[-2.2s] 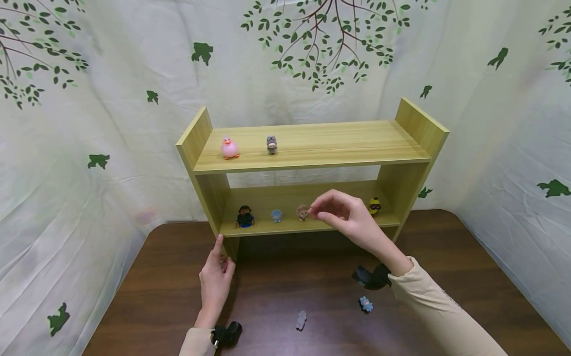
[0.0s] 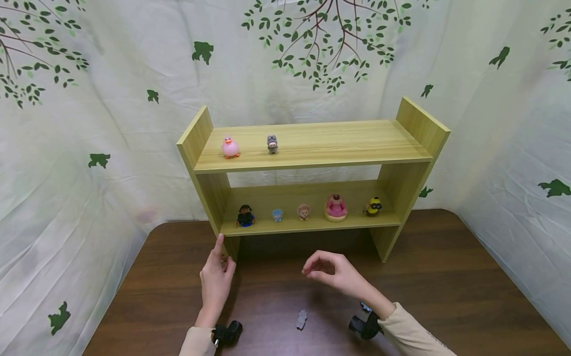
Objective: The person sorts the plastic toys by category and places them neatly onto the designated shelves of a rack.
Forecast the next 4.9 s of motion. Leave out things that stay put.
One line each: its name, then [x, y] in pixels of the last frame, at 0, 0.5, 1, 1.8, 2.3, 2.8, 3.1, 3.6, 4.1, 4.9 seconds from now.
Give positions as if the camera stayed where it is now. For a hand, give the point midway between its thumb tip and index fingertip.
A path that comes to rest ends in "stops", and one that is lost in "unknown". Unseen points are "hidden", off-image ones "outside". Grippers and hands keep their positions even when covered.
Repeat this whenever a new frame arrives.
small gray hippo figurine: [302, 319] [302, 319] [302, 319] [302, 319] [300, 320] [300, 322] [300, 319] [300, 307] [302, 297] [310, 278]
right hand: [299, 272] [296, 285] [294, 296] [292, 314] [292, 323] [290, 325] [288, 321] [289, 308] [291, 299] [299, 276]

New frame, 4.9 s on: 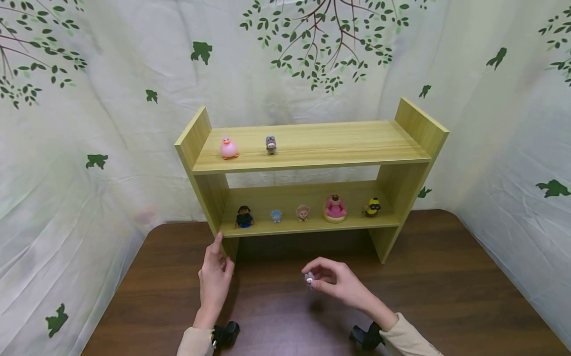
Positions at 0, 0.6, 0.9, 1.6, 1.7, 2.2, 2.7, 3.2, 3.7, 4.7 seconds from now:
small gray hippo figurine: [309, 279] [316, 250] [316, 240] [317, 224] [317, 221] [319, 210] [320, 192] [314, 174] [313, 155] [311, 138]
right hand: [298, 277] [306, 249] [306, 239] [308, 223] [307, 221] [308, 210] [310, 193] [304, 173] [302, 152] [300, 135]

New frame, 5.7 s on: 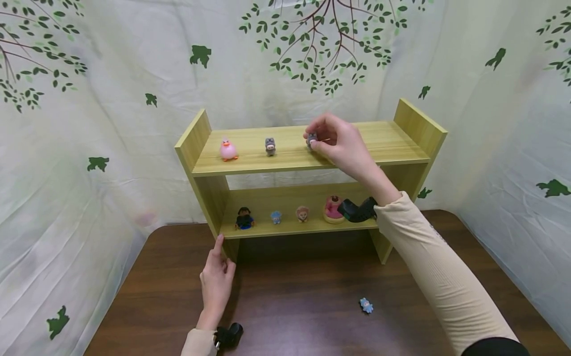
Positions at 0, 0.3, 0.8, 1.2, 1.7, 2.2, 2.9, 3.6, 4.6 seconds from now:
right hand: [300, 138] [301, 139] [308, 136] [327, 137] [344, 154] [352, 181] [343, 226] [345, 266] [354, 302]

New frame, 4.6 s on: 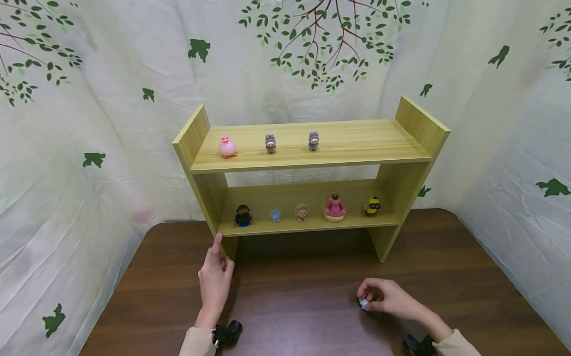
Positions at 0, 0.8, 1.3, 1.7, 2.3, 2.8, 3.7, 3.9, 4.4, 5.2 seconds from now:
light blue and white animal figurine: [364, 303] [359, 292] [353, 279] [353, 268] [355, 252] [361, 234] [367, 200] [368, 190] [371, 166] [369, 140]
right hand: [354, 301] [347, 292] [342, 279] [342, 268] [345, 250] [349, 234] [356, 198] [357, 189] [360, 164] [357, 137]

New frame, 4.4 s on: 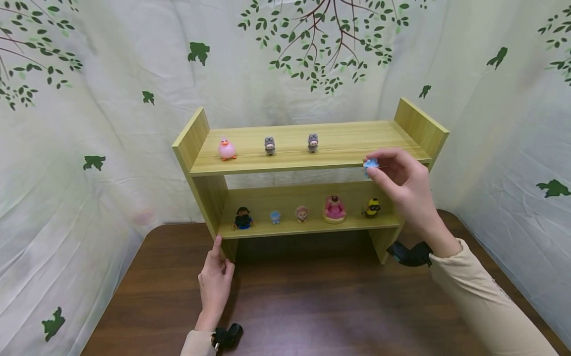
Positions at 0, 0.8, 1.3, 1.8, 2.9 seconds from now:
light blue and white animal figurine: [370, 167] [368, 142] [365, 138] [364, 141] [364, 144]
right hand: [359, 166] [357, 139] [353, 135] [352, 138] [367, 135]

